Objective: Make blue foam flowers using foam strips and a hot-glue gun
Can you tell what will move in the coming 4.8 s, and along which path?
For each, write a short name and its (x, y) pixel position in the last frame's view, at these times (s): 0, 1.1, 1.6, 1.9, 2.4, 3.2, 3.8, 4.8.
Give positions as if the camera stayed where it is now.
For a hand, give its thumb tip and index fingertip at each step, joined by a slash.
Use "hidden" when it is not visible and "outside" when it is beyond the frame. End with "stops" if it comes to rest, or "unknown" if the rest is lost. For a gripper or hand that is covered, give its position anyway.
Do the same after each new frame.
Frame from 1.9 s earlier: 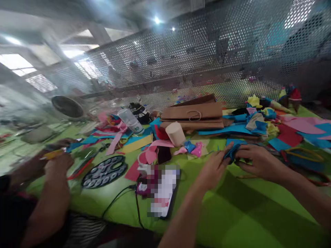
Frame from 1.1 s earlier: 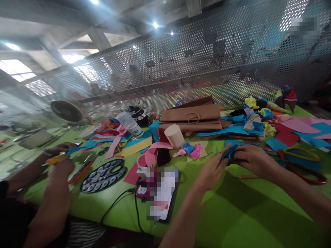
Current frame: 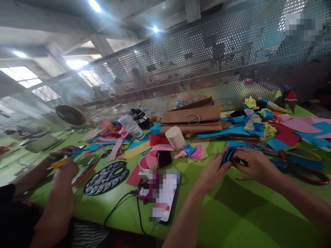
left hand: (232, 163)/(229, 145) (225, 158)/(228, 146) (227, 159)/(228, 145) (225, 157)/(224, 144) (223, 155)/(221, 142) (224, 156)/(227, 152) (229, 159)/(230, 156) (226, 158)/(227, 159)
right hand: (234, 161)/(234, 164) (231, 163)/(230, 166) (232, 162)/(232, 167) (232, 159)/(230, 160) (230, 161)/(226, 161) (232, 159)/(227, 160) (227, 164)/(226, 167) (230, 163)/(228, 167)

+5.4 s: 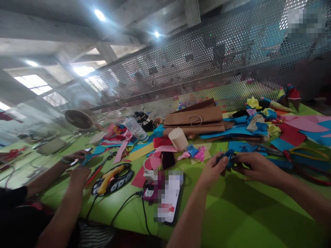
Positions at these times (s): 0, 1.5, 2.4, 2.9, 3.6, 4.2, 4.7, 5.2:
left hand: (229, 156)/(232, 158) (229, 159)/(230, 159) (227, 158)/(229, 160) (220, 151)/(228, 153) (225, 154)/(228, 152) (227, 156)/(231, 156) (226, 156)/(228, 156) (226, 154)/(230, 165)
right hand: (234, 168)/(227, 167) (231, 168)/(226, 170) (233, 165)/(229, 168) (232, 164)/(227, 161) (231, 164)/(224, 160) (231, 165)/(224, 167) (230, 166)/(227, 170) (230, 166)/(230, 172)

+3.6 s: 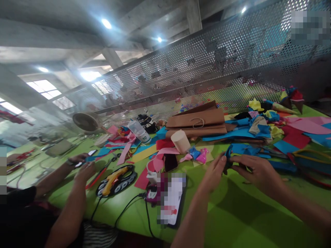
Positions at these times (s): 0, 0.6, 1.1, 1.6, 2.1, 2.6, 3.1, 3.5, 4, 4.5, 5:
left hand: (227, 156)/(231, 155) (229, 158)/(234, 158) (228, 159)/(231, 158) (228, 157)/(232, 168) (227, 156)/(230, 159) (228, 157)/(232, 160) (227, 156)/(229, 157) (224, 154)/(228, 157) (224, 156)/(228, 157) (227, 157)/(231, 159) (228, 158)/(233, 157)
right hand: (234, 166)/(227, 162) (233, 167)/(226, 169) (232, 169)/(229, 172) (232, 168)/(232, 174) (233, 169)/(232, 174) (233, 171)/(231, 174) (232, 172)/(227, 169) (234, 168)/(233, 165) (232, 167)/(227, 163) (231, 169)/(227, 172) (231, 169)/(229, 172)

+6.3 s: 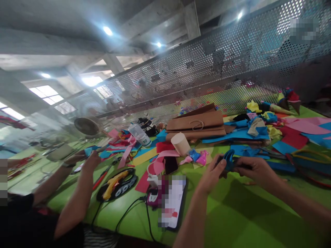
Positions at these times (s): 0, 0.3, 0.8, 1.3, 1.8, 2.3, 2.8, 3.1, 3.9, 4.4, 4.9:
left hand: (227, 160)/(228, 161) (222, 158)/(227, 160) (222, 157)/(226, 162) (224, 162)/(227, 163) (224, 161)/(227, 163) (223, 160)/(229, 164) (223, 162)/(226, 163) (225, 164)/(227, 162) (228, 163)/(229, 153) (231, 165)/(231, 155) (221, 160)/(226, 155)
right hand: (233, 169)/(236, 174) (232, 170)/(235, 175) (231, 173)/(231, 175) (233, 172)/(230, 175) (234, 170)/(231, 172) (234, 172)/(232, 175) (235, 167)/(237, 168) (235, 166)/(238, 169) (235, 164)/(232, 162) (235, 165)/(233, 165) (238, 159)/(236, 158)

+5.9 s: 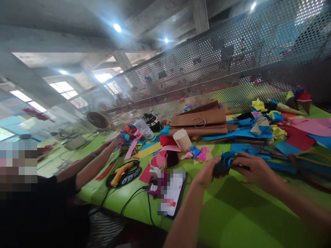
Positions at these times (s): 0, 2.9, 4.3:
pink hot-glue gun: hidden (305, 197) (284, 192)
left hand: (220, 155)/(228, 168) (218, 164)/(229, 163) (221, 167)/(230, 163)
right hand: (232, 165)/(230, 170) (300, 210)/(299, 215) (272, 201)/(262, 184)

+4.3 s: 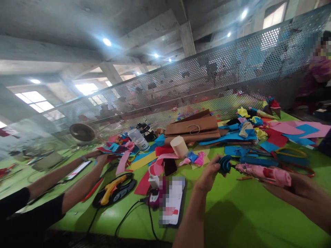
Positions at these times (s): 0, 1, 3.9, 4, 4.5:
pink hot-glue gun: (270, 176) (269, 176) hidden (301, 171) (301, 171)
left hand: (220, 165)/(227, 162) (219, 165)/(227, 162) (217, 158)/(224, 162) (218, 158)/(225, 163) (220, 160)/(227, 162)
right hand: (263, 186)/(254, 176) (263, 183)/(261, 180) (262, 177)/(256, 172) (250, 175)/(243, 171) (235, 172)/(229, 171)

